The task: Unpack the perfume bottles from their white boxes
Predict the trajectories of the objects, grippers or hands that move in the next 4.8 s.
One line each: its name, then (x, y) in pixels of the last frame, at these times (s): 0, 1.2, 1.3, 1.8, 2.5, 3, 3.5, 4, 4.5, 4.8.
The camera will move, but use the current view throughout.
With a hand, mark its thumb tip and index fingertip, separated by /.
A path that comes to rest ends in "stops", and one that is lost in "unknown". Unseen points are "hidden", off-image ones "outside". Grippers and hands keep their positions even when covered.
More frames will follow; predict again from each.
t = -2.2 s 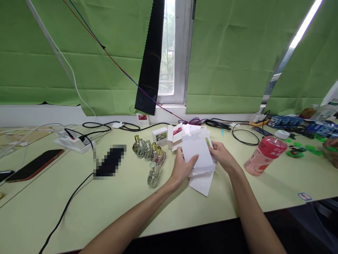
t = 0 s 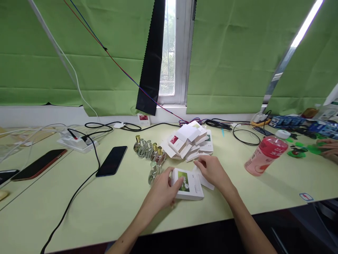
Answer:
white box with green flower picture: (187, 184) (188, 186) (188, 186) (189, 186) (182, 182) (181, 186) stops
left hand: (184, 177)/(180, 174) (178, 188)/(175, 175) (178, 188)/(176, 177) (181, 192)/(175, 180) (176, 190)/(169, 188) (176, 194)/(172, 187) (177, 200)/(180, 193) (167, 196)/(173, 193) (153, 194)/(153, 190) (150, 187)/(152, 183)
right hand: (195, 163)/(200, 170) (196, 177)/(201, 188) (198, 177)/(202, 188) (205, 178)/(210, 185) (178, 205)/(177, 168) (180, 212)/(176, 170) (180, 212)/(177, 171) stops

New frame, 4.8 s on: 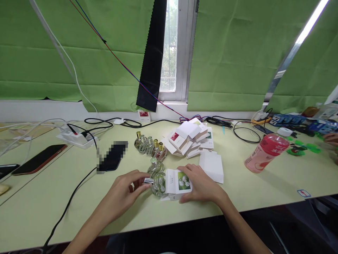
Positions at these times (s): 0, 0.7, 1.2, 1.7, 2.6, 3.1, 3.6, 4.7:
white box with green flower picture: (181, 181) (187, 173) (191, 160) (209, 141) (186, 113) (185, 113) (180, 109) (179, 112)
clear perfume bottle with silver cap: (158, 183) (163, 171) (161, 170) stops
white cardboard insert: hidden hidden (170, 150) (183, 130) (173, 118) (173, 114) (168, 111) (167, 113)
left hand: (151, 183)/(153, 178) (160, 164)/(165, 163) (175, 147)/(174, 164) (171, 108)/(166, 125) (176, 113)/(168, 107) (174, 111)/(170, 105) (167, 105)/(166, 105) (171, 107)/(160, 103)
right hand: (180, 205)/(177, 170) (185, 187)/(190, 168) (182, 180)/(190, 140) (200, 135)/(204, 128) (181, 106)/(182, 105) (186, 101)/(182, 103) (182, 104)/(179, 107) (178, 109)/(181, 107)

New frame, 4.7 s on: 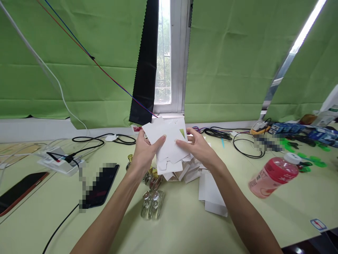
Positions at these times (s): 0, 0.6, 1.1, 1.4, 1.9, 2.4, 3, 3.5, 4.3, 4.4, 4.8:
white cardboard insert: (163, 141) (167, 139) (172, 151) (174, 154) (173, 154) (173, 153) (166, 147) (166, 149) (170, 154) (170, 154) (169, 157)
white cardboard insert: (212, 192) (212, 192) (215, 192) (224, 185) (201, 149) (198, 153) (197, 151) (198, 149) (192, 151) (191, 151) (189, 153)
pile of flattened white boxes: (182, 167) (182, 167) (182, 167) (182, 167) (186, 163) (186, 161) (183, 157) stops
left hand: (167, 135)/(155, 127) (172, 134)/(164, 126) (176, 152)/(171, 147) (174, 156)/(167, 152) (173, 156)/(166, 155) (176, 152)/(170, 148) (168, 145)/(165, 140) (166, 149)/(164, 144) (175, 155)/(165, 144) (174, 155)/(165, 144) (172, 158)/(166, 144)
right hand: (176, 139)/(179, 132) (197, 143)/(198, 137) (212, 190)/(216, 176) (222, 181)/(222, 170) (203, 147)/(208, 141) (202, 152)/(208, 145) (200, 152)/(206, 146) (200, 148)/(204, 141) unknown

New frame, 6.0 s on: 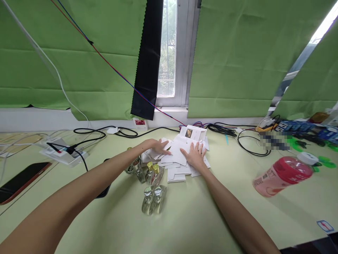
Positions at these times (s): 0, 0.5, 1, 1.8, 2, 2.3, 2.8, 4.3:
white box with brown picture: (191, 135) (191, 135) (189, 132) (189, 128) (183, 143) stops
left hand: (172, 155)/(168, 141) (169, 146)/(165, 136) unknown
right hand: (182, 148)/(193, 143) (178, 144)/(190, 139) (190, 129)/(194, 126) (194, 131)/(200, 132) (189, 144)/(196, 145) (187, 144)/(194, 151) unknown

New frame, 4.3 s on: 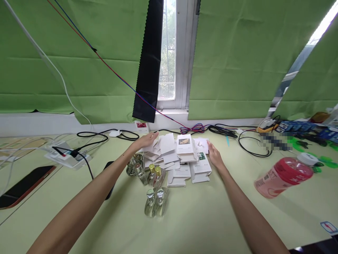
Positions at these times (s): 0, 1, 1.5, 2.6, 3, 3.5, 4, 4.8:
clear perfume bottle with silver cap: (161, 202) (163, 198) (181, 203) (187, 179) (185, 172) stops
clear perfume bottle with silver cap: (151, 202) (154, 200) (172, 202) (179, 180) (178, 174) stops
pair of gold-capped perfume bottles: (156, 175) (156, 175) (156, 175) (160, 180) (164, 176) (169, 178) stops
group of three glass perfume bottles: (137, 167) (137, 167) (137, 167) (137, 167) (137, 167) (137, 167) (139, 173) (142, 182)
pile of flattened white boxes: (177, 158) (172, 153) stops
right hand: (210, 143)/(206, 141) (151, 225)/(154, 185) (170, 226)/(167, 202) (178, 194)/(177, 175) (178, 186)/(176, 170) (178, 187)/(176, 170) (178, 188)/(178, 167) (178, 187)/(177, 166)

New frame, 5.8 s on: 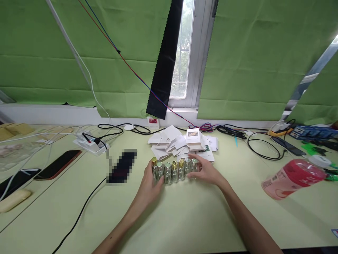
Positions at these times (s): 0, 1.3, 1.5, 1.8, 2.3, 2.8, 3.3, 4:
clear perfume bottle with silver cap: (194, 167) (191, 174) stops
clear perfume bottle with silver cap: (188, 167) (183, 174) stops
pair of gold-capped perfume bottles: (178, 170) (173, 174) stops
left hand: (163, 175)/(154, 159) (164, 170)/(165, 166) (164, 171)/(165, 165) (166, 175)/(166, 167) (166, 173)/(167, 168) (166, 174)/(167, 167) (166, 174)/(164, 172) (168, 173)/(168, 165)
right hand: (187, 173)/(188, 155) (163, 160)/(158, 157) (167, 161)/(165, 157) (154, 165)/(164, 166) (166, 160)/(164, 161) (159, 164)/(167, 167) (164, 168)/(162, 170) (166, 160)/(170, 162)

